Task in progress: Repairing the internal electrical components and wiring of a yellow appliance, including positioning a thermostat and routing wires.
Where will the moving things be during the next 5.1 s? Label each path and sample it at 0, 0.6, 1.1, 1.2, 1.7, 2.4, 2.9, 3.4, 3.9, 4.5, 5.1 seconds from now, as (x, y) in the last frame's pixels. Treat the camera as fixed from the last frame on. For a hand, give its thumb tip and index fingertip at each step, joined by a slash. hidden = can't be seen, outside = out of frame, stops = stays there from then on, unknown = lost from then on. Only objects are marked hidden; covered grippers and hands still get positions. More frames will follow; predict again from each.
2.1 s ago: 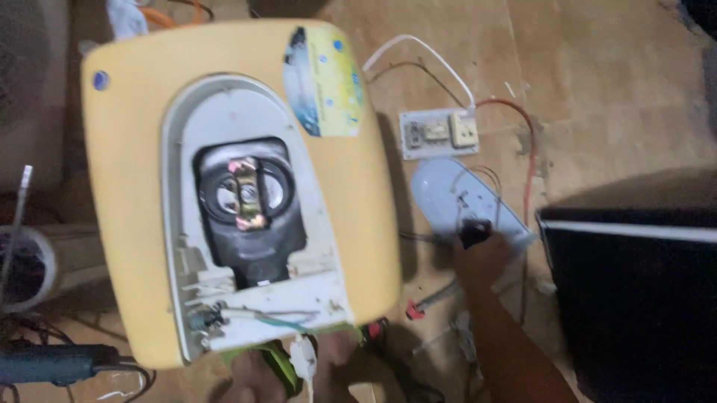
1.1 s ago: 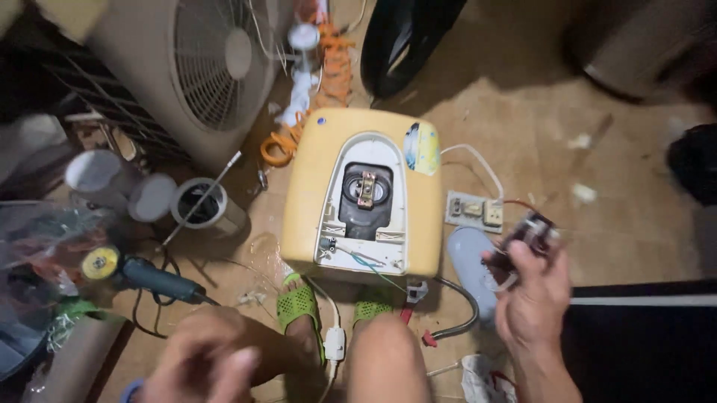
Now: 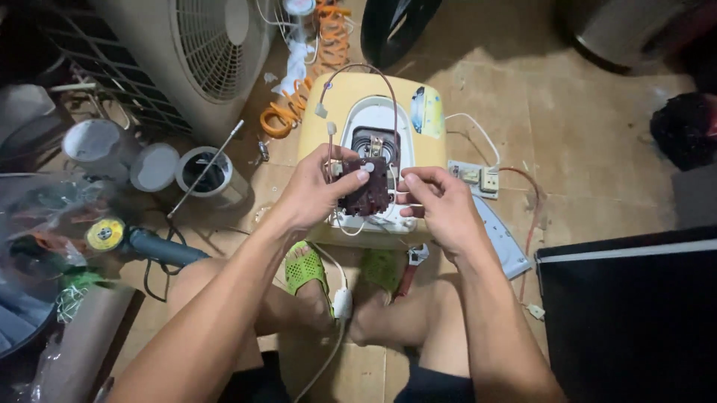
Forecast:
dark maroon thermostat with wires: (364, 186) (374, 175) (381, 168) (377, 166) (373, 168) (371, 174) (372, 185) (373, 187) (370, 186) stops
left hand: (370, 181)/(357, 160) (368, 164)/(362, 154) (352, 176)/(359, 143) (345, 181)/(355, 135) (331, 183)/(349, 134) (362, 184)/(354, 160) (359, 192)/(354, 168) (359, 191)/(351, 167) (349, 186)/(347, 159) (335, 188)/(341, 152) (343, 194)/(343, 168)
right hand: (408, 177)/(405, 173) (404, 184)/(395, 185) (403, 183)/(405, 179) (405, 182)/(405, 177) (410, 184)/(409, 180) (398, 182)/(392, 184) (396, 194)/(392, 197) (398, 198)/(393, 200) (388, 196)/(391, 195) (379, 198)/(387, 196) (379, 204)/(389, 197)

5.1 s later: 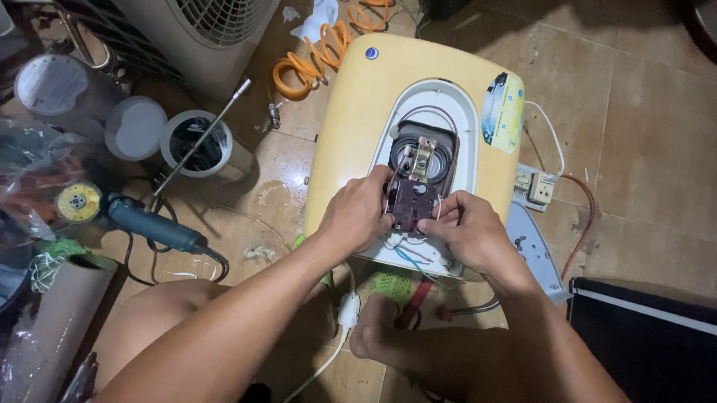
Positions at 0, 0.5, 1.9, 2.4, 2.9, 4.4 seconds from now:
dark maroon thermostat with wires: (413, 206) (415, 206) (404, 192) (406, 197) (410, 197) (409, 206)
left hand: (383, 218)/(387, 181) (386, 214)/(386, 186) (381, 226)/(369, 195) (370, 227)/(375, 206) (378, 225)/(359, 199) (402, 232)/(390, 176)
right hand: (424, 229)/(436, 221) (424, 227)/(437, 218) (402, 227)/(415, 166) (412, 235)/(428, 177) (425, 235)/(430, 188) (420, 246)/(445, 203)

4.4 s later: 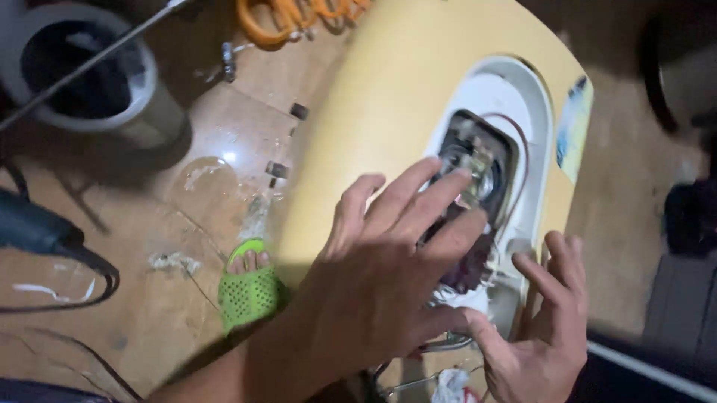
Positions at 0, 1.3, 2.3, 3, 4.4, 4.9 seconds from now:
dark maroon thermostat with wires: (468, 264) (486, 262) (480, 261) (476, 263) (442, 267) (439, 266)
left hand: (475, 319)/(471, 222) (488, 302)/(520, 243) (504, 311)/(531, 243) (505, 317)/(521, 243) (455, 221)/(475, 200) (455, 219)/(470, 204)
right hand: (457, 314)/(507, 262) (492, 295)/(501, 283) (477, 302)/(490, 285) (468, 305)/(482, 284) (456, 272)/(462, 286) (443, 284)/(448, 282)

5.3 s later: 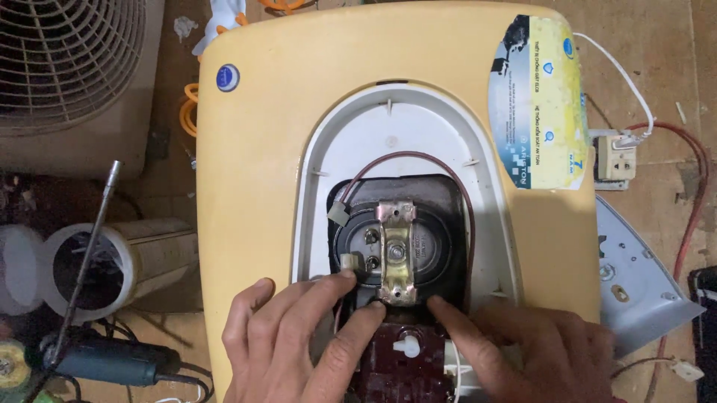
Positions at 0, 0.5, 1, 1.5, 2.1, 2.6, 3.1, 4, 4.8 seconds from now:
dark maroon thermostat with wires: (406, 367) (410, 366) (412, 400) (410, 399) outside (409, 391) outside outside outside
left hand: (368, 334)/(379, 308) (364, 342)/(378, 303) outside/(418, 328) outside/(419, 358) outside/(409, 369) outside/(408, 383) outside/(411, 374) outside/(414, 389) outside/(256, 386)
right hand: (457, 359)/(438, 316) (462, 355)/(445, 328) outside/(462, 402) outside outside outside/(474, 393) outside/(454, 399) outside/(470, 380) outside

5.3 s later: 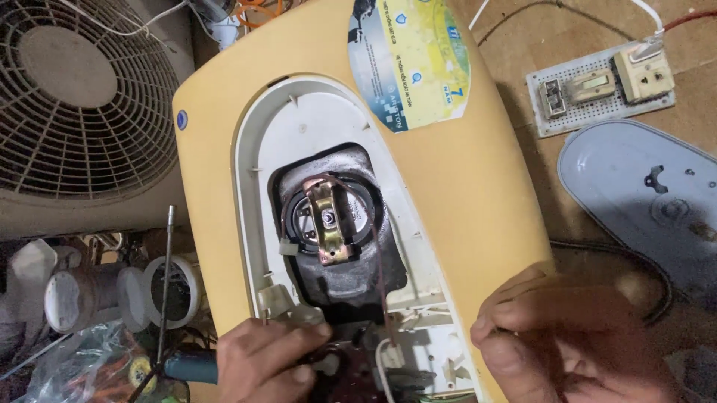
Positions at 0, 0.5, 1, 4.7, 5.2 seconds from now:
dark maroon thermostat with wires: (347, 375) (371, 367) (380, 380) stops
left hand: (317, 371)/(322, 345) (341, 350)/(354, 326) (356, 289)/(313, 159) (349, 279)/(319, 218) (291, 229)/(289, 188)

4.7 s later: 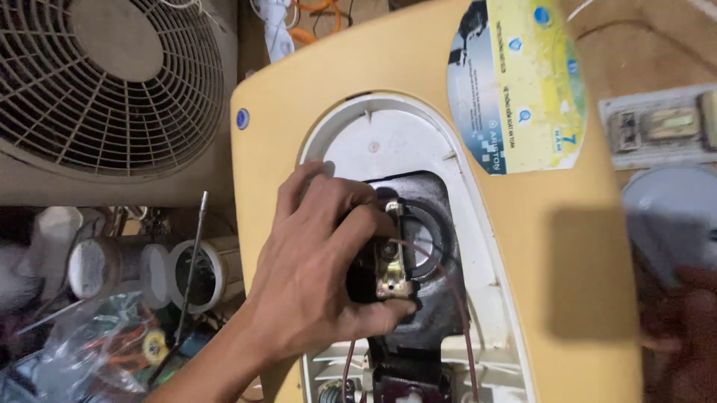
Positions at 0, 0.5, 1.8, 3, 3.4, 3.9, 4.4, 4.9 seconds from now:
small silver wrench: hidden hidden outside outside outside (656, 312) (323, 303) (301, 296)
left hand: (407, 310)/(383, 240) (354, 250)/(359, 205) (345, 240)/(339, 235) (299, 236)/(302, 216) (243, 244)/(243, 217) (292, 295)/(284, 270) (287, 277)/(295, 274) (320, 279)/(323, 272)

